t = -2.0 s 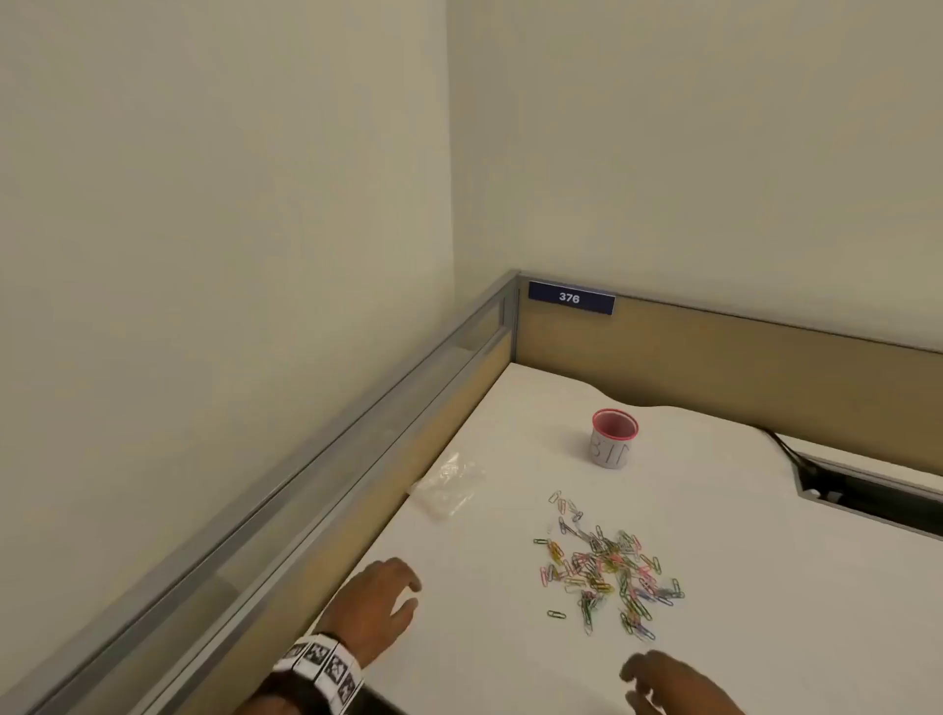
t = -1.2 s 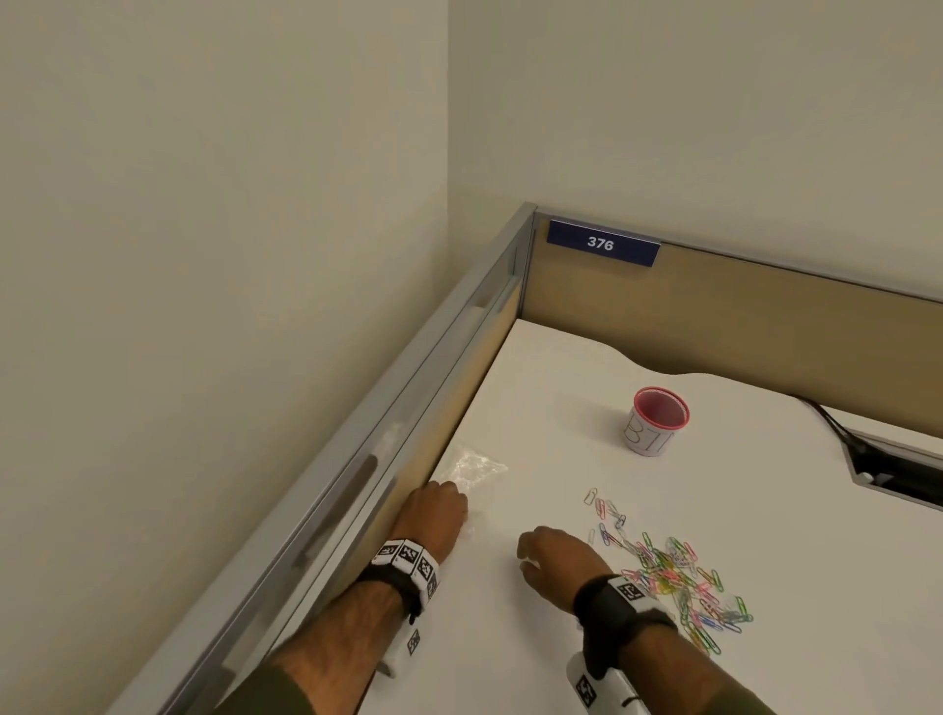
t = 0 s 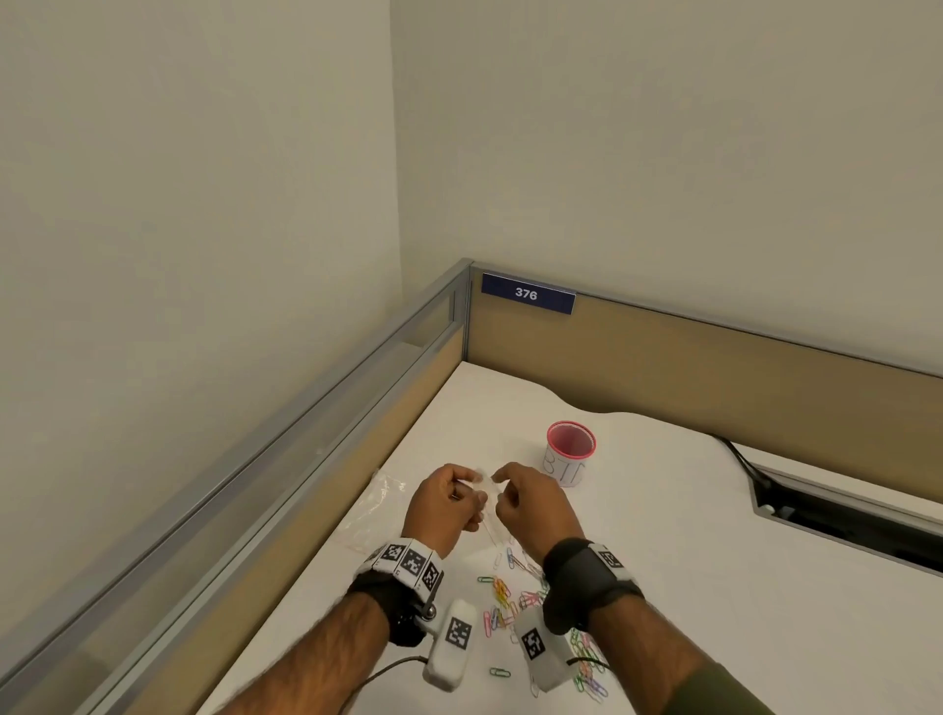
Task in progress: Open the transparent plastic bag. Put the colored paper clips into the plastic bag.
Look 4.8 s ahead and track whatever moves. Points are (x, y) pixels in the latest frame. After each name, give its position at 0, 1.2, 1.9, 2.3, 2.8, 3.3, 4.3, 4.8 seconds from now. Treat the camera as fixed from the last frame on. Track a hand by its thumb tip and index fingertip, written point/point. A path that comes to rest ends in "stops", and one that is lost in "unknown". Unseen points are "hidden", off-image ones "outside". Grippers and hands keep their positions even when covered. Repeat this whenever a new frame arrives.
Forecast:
transparent plastic bag: (485, 509) (495, 489) (487, 488) (493, 489) (484, 509) (489, 503) (469, 507) (473, 497)
left hand: (479, 495)/(478, 483) (509, 514)/(498, 469) (503, 525)/(487, 471) (520, 524)/(506, 445) (507, 544)/(501, 463) (513, 527)/(494, 467) (490, 525)/(474, 477) (494, 515)/(479, 480)
right hand: (502, 490)/(492, 476) (482, 489)/(488, 475) (491, 502)/(488, 500) (477, 511)/(473, 493) (476, 529)/(467, 513) (541, 484)/(538, 485) (543, 655)/(562, 581) (572, 598)/(564, 597)

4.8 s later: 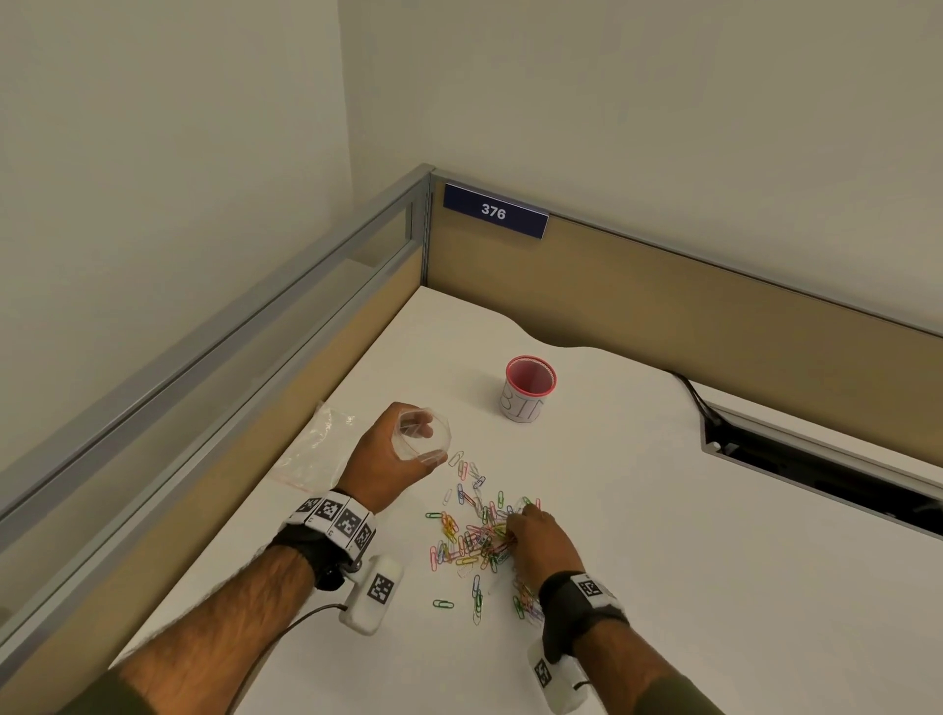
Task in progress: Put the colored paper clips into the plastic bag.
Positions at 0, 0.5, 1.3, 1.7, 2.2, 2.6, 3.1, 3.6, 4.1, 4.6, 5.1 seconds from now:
transparent plastic bag: (420, 439) (441, 446) (434, 453) (421, 460) (424, 455) (424, 460) (444, 472) (423, 481) (408, 474) stops
left hand: (441, 459)/(427, 422) (462, 467)/(448, 425) (458, 471)/(440, 436) (447, 480)/(430, 442) (447, 475)/(431, 437) (449, 477)/(430, 439) (476, 483)/(456, 451) (447, 498)/(428, 461) (436, 489)/(415, 453) stops
right hand: (518, 535)/(511, 533) (528, 472)/(526, 472) (549, 453)/(537, 448) (531, 540)/(514, 517) (508, 542)/(500, 530) (532, 506)/(526, 504) (442, 445)/(438, 442) (569, 519)/(565, 505) (529, 606)/(549, 572) (508, 552)/(521, 525) (513, 534)/(511, 533)

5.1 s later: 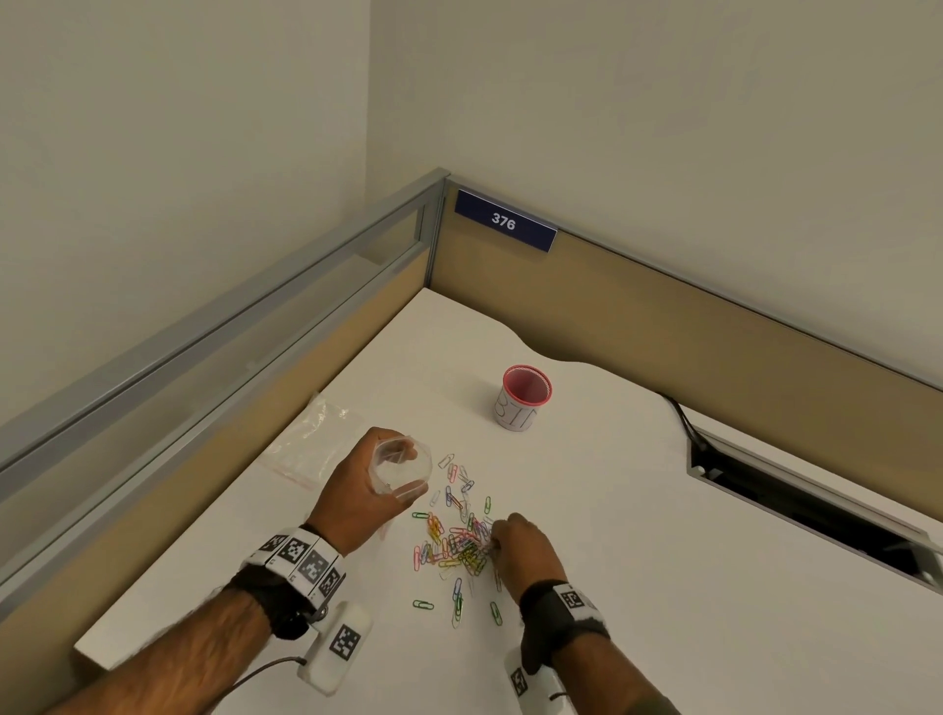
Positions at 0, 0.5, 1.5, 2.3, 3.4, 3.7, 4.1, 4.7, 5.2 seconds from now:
transparent plastic bag: (401, 469) (437, 475) (402, 463) (403, 463) (422, 464) (409, 453) (360, 439) (367, 445) (390, 441)
left hand: (426, 489)/(412, 452) (461, 491)/(447, 451) (426, 481)/(412, 448) (428, 482)/(415, 449) (455, 474)/(439, 445) (434, 466)/(418, 432) (386, 451)/(379, 405) (392, 457)/(382, 418) (414, 452)/(408, 405)
right hand: (499, 540)/(497, 539) (473, 451)/(473, 442) (485, 583)/(497, 540) (474, 546)/(472, 543) (431, 444)/(417, 440) (502, 433)/(489, 427) (470, 479)/(451, 450) (494, 529)/(500, 494) (449, 554)/(450, 504)

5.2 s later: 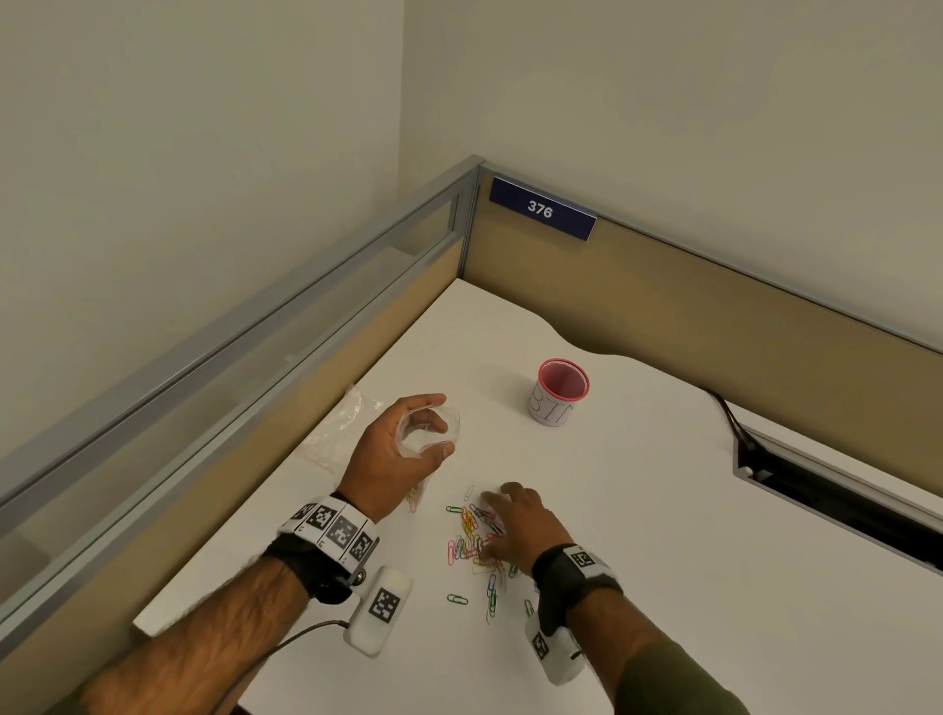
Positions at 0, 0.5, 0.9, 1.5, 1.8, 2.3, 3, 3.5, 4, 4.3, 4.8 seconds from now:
transparent plastic bag: (426, 438) (440, 436) (451, 436) (468, 441) (475, 438) (454, 444) (449, 446) (450, 440) (457, 437) (466, 438) (463, 444)
colored paper clips: (480, 535) (481, 540) (498, 541) (498, 541) (498, 541) (501, 548) (496, 545) (484, 539) (494, 545) stops
left hand: (450, 450)/(444, 401) (464, 447)/(457, 398) (470, 448)/(465, 399) (498, 452)/(492, 408) (496, 452)/(491, 404) (476, 456)/(472, 408) (470, 457)/(463, 403) (472, 453)/(466, 400) (480, 452)/(474, 397) (488, 454)/(482, 399) (488, 451)/(491, 411)
right hand: (483, 550)/(484, 500) (506, 522)/(506, 520) (542, 495)/(537, 492) (475, 413)/(471, 405) (526, 412)/(519, 406) (555, 549)/(542, 543) (516, 546)/(529, 526) (512, 532)/(508, 526) (544, 515)/(538, 513) (534, 433)/(532, 427) (466, 426)/(462, 422)

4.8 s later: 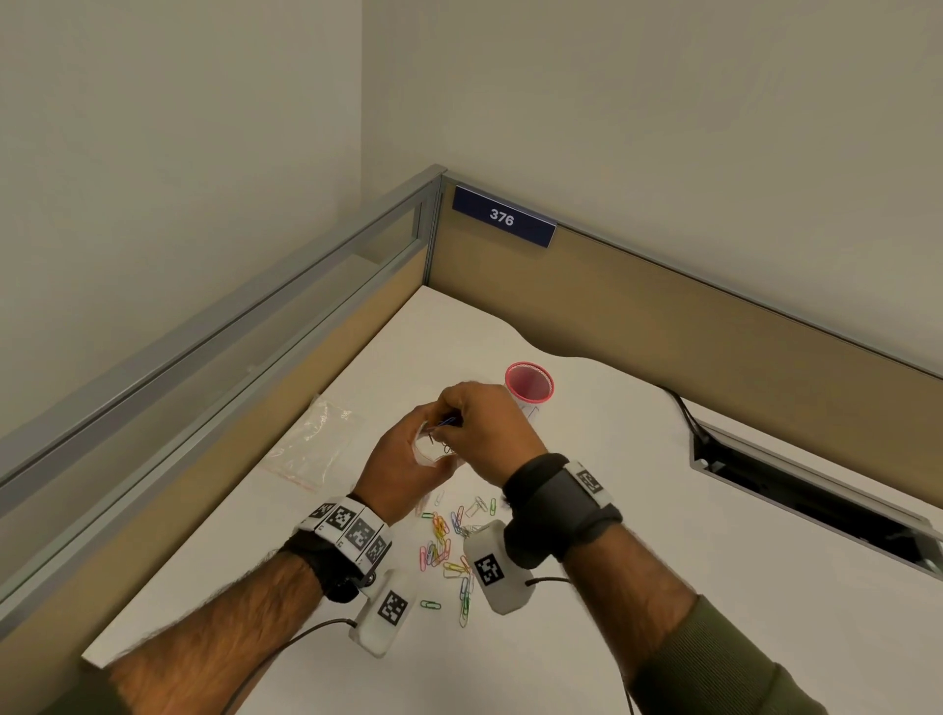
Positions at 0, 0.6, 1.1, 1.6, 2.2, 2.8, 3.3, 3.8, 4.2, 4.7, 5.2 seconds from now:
transparent plastic bag: (432, 448) (413, 449) (400, 450) (402, 453) (403, 451) (417, 446) (431, 448) (446, 451) (448, 448) (411, 446) (382, 456)
colored paper clips: (448, 545) (448, 545) (470, 542) (448, 548) (468, 565) (454, 570) (462, 566) (462, 566) (462, 566) (462, 566) (445, 569)
left hand: (457, 455)/(459, 414) (431, 462)/(425, 410) (422, 463)/(414, 409) (425, 467)/(417, 413) (428, 464)/(419, 410) (438, 460)/(431, 406) (451, 461)/(446, 408) (472, 460)/(471, 414) (470, 459)/(464, 408) (432, 458)/(426, 405) (405, 468)/(397, 414)
right hand: (434, 430)/(430, 426) (524, 499)/(516, 488) (504, 511)/(489, 494) (447, 522)/(443, 486) (487, 559)/(492, 518) (475, 544)/(472, 543) (501, 500)/(499, 491) (453, 432)/(449, 418) (489, 419)/(481, 411) (508, 515)/(489, 494) (455, 543)/(431, 516)

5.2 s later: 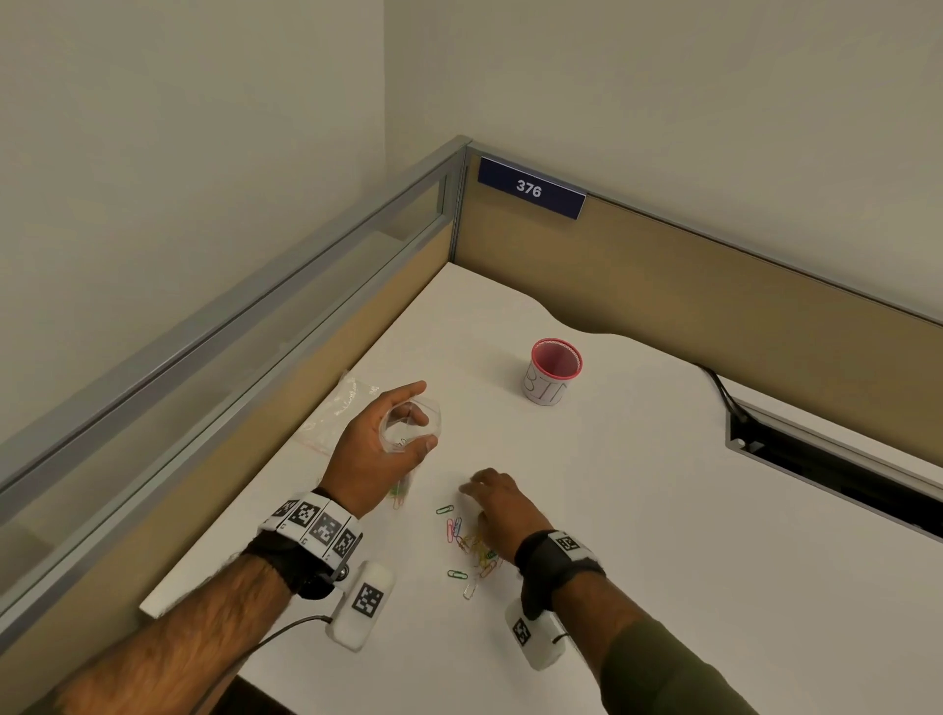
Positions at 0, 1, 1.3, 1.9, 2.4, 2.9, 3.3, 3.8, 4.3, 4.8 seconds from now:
transparent plastic bag: (408, 429) (420, 439) (433, 435) (446, 426) (467, 425) (465, 429) (454, 428) (434, 421) (450, 424) (451, 422)
colored paper clips: (470, 540) (509, 552) (495, 547) (503, 547) (503, 547) (503, 547) (503, 547) (501, 543) (492, 538) (486, 545)
left hand: (431, 441)/(422, 388) (443, 450)/(436, 393) (454, 446)/(447, 389) (467, 439)/(460, 384) (488, 439)/(480, 383) (490, 438)/(485, 391) (474, 441)/(467, 385) (454, 434)/(447, 379) (471, 436)/(464, 380) (473, 434)/(464, 378)
right hand: (481, 516)/(457, 490) (510, 560)/(513, 520) (503, 555)/(496, 533) (542, 510)/(531, 510) (511, 402)/(503, 397) (474, 398)/(467, 395) (538, 437)/(525, 430) (524, 548)/(520, 531) (506, 529)/(504, 516) (509, 546)/(487, 527)

